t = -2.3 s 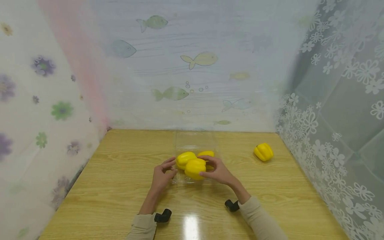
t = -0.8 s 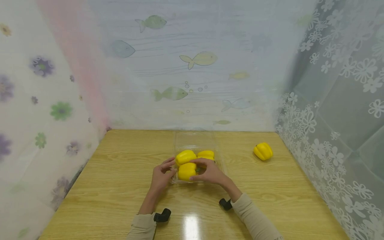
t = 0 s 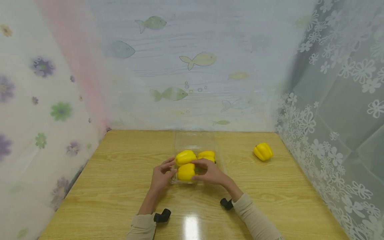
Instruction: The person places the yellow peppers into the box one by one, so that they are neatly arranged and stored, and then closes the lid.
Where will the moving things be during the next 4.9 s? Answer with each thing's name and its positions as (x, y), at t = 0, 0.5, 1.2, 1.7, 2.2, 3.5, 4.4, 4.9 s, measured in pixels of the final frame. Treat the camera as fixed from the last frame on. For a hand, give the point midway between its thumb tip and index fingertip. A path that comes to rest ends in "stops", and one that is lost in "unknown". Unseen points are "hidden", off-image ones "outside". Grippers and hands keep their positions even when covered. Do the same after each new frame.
yellow bell pepper: (263, 152) (263, 152) (263, 152) (263, 152) (263, 152) (261, 151) (251, 151) (249, 151)
right hand: (189, 170) (190, 170) (190, 170) (190, 169) (198, 165) (257, 138) (257, 151) (251, 147)

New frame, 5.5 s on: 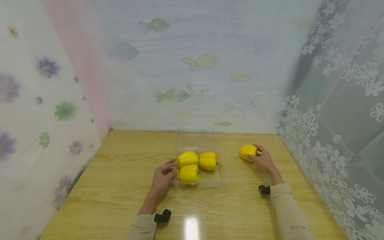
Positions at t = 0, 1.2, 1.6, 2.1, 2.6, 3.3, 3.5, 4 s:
yellow bell pepper: (248, 153) (246, 153) (244, 154) (242, 156) (239, 155) (234, 153) (232, 154) (227, 156)
right hand: (248, 149) (245, 150) (244, 151) (242, 153) (240, 152) (235, 151) (233, 152) (228, 154)

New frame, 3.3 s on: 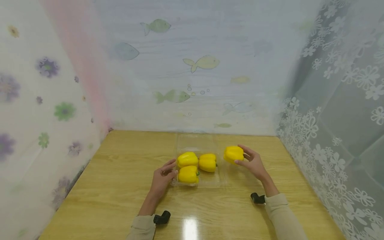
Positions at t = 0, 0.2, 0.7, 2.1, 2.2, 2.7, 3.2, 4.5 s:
yellow bell pepper: (234, 155) (232, 156) (227, 157) (213, 167) (212, 168) (211, 169) (210, 172) (210, 175)
right hand: (235, 153) (233, 154) (228, 155) (212, 164) (212, 165) (211, 167) (210, 168) (208, 172)

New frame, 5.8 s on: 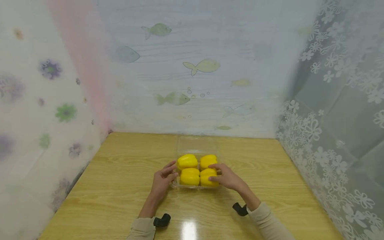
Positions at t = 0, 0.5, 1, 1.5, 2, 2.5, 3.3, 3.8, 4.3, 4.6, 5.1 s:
right hand: (207, 173) (205, 171) (207, 169) (213, 163) (219, 151) (218, 147) (215, 145) stops

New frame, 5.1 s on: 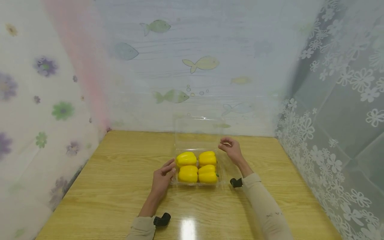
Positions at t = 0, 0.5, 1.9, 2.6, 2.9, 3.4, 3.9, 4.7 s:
right hand: (218, 143) (218, 145) (223, 150) (220, 154) (220, 156) (220, 158) (221, 163) (221, 171)

